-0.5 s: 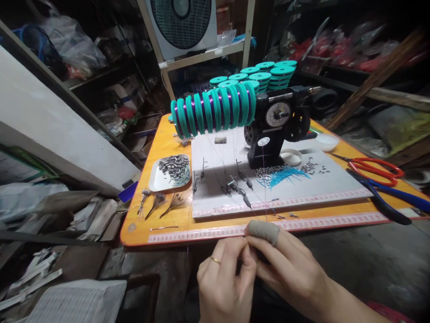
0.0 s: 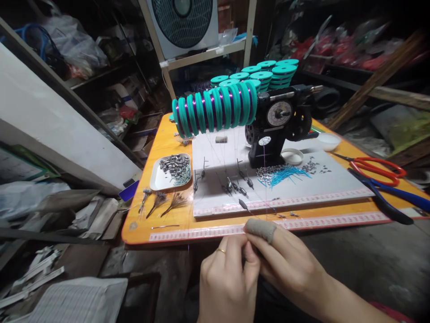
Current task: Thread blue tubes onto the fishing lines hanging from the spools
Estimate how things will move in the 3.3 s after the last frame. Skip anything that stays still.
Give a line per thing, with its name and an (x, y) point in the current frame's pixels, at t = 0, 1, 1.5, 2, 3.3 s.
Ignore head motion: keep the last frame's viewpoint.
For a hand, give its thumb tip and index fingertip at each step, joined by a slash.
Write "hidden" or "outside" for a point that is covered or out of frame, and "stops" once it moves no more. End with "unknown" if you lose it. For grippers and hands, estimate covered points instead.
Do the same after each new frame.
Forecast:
fishing line with sinker: (243, 205) (242, 205) (246, 205) (247, 204) (229, 214)
left hand: (242, 246)/(252, 244) (229, 264)/(239, 255) (245, 266)/(255, 258) (247, 258)/(250, 258) (215, 263)/(219, 255)
right hand: (257, 246)/(248, 246) (249, 246)/(243, 244) (267, 262)/(248, 258) (262, 251)/(254, 259) (244, 256)/(240, 260)

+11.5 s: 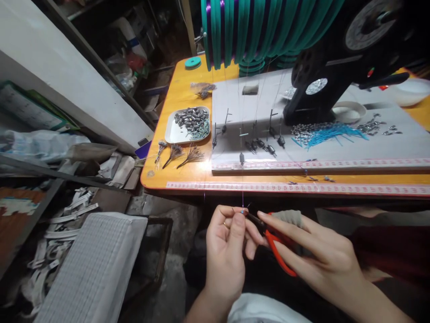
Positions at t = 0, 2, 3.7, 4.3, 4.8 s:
red-handled scissors: (274, 242) outside stops
fishing line with sinker: (242, 159) hidden (233, 171) stops
right hand: (276, 237)/(262, 216) (318, 119)/(291, 103) (332, 232)/(335, 252) (332, 131)/(322, 133) (341, 159)/(323, 157)

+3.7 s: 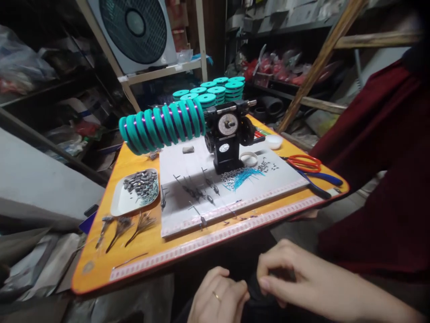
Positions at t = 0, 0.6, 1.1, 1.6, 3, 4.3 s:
thin blue tube: hidden hidden (236, 206) (218, 253) (215, 256) (200, 285)
right hand: (261, 276)/(271, 296) (241, 180)/(238, 180) (247, 205)/(237, 206) (228, 244)/(224, 240) (218, 262)/(214, 261) (202, 281)/(197, 285)

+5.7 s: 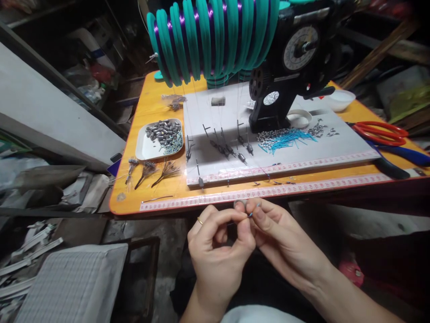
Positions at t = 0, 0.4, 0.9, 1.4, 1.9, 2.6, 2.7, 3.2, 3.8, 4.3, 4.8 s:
thin blue tube: (249, 215) (248, 216) (239, 222) (244, 217) (244, 215) (251, 210) (252, 211) (257, 213) (263, 215) (253, 228) (253, 231)
left hand: (242, 220)/(247, 219) (240, 221)/(245, 220) (237, 223)/(236, 214) (239, 221)/(241, 223) (236, 222)/(243, 219) (236, 210)/(245, 215) unknown
right hand: (251, 208)/(247, 212) (249, 209)/(246, 213) (248, 210)/(247, 210) (246, 213)/(246, 212) (251, 207)/(251, 208) (353, 131)/(340, 129) (362, 126)/(346, 123) (337, 152)/(328, 137) (345, 166)/(338, 162) (274, 211)/(272, 212) (268, 218)/(268, 218)

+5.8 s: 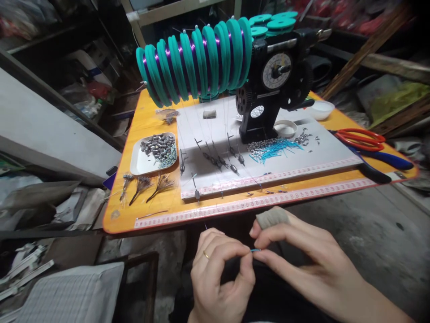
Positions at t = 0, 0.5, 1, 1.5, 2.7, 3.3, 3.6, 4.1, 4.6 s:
thin blue tube: (255, 250) (256, 253) (261, 256) (256, 250) (232, 206) (238, 205) stops
left hand: (242, 251)/(251, 257) (245, 254)/(255, 262) (250, 255)/(254, 263) (244, 248)/(248, 253) (225, 208)/(229, 211) (229, 206)/(235, 210) stops
right hand: (259, 249)/(260, 250) (267, 249)/(260, 256) (266, 264)/(272, 251) (265, 259)/(262, 242) (250, 231)/(242, 203) (287, 221)/(278, 194) (289, 223)/(278, 195) (291, 219)/(279, 194) (287, 222)/(277, 197)

